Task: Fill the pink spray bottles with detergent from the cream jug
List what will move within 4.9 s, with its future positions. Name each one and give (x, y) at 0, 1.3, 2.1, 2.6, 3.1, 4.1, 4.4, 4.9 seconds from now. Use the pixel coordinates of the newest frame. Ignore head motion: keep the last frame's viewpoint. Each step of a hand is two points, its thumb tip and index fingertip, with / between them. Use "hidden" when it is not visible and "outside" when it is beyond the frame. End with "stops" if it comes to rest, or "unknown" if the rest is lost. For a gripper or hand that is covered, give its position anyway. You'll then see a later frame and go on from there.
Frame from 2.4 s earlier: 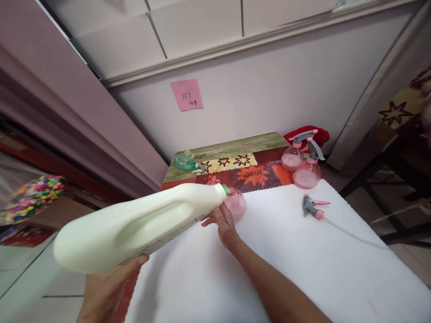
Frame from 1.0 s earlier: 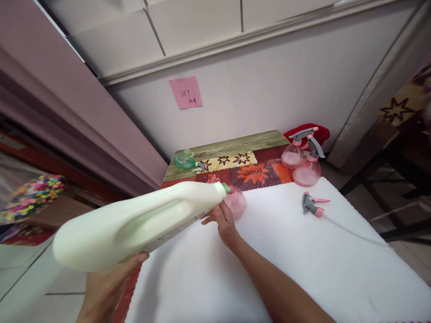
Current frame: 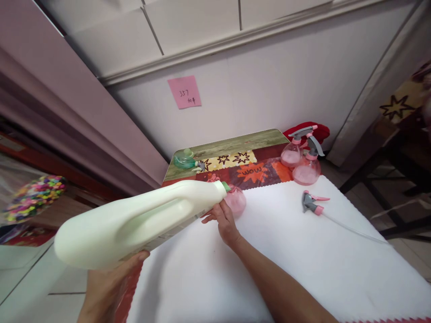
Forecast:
cream detergent jug: (140, 223) (138, 224) (138, 224) (138, 223) (139, 223) (138, 223) (140, 222) (158, 220)
left hand: (151, 246)/(131, 224) (144, 252)/(125, 228) (145, 252)/(126, 225) (145, 252)/(126, 226) (147, 247)/(129, 227) (145, 252)/(127, 228) (149, 246)/(132, 224) (148, 248)/(148, 232)
right hand: (215, 203)/(208, 201) (214, 204)/(207, 200) (214, 204)/(207, 200) (214, 204)/(207, 201) (214, 204)/(207, 201) (214, 203)/(207, 200) (212, 204)/(207, 199) (182, 229)/(194, 193)

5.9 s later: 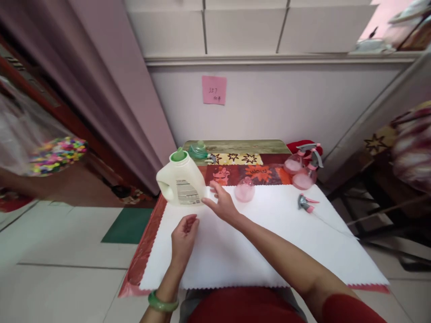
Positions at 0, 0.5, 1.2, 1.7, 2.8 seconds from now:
grey and pink spray head with tube: (304, 204) (303, 200) (306, 167) (278, 144) (271, 155)
left hand: (198, 221)/(195, 217) (229, 213)/(224, 209) (252, 201)/(238, 182) (251, 200)/(241, 183) (232, 189)/(243, 189)
right hand: (201, 200)/(208, 183) (307, 205)/(306, 203) (304, 172)/(302, 170) (270, 147)/(270, 146) (273, 156)/(265, 156)

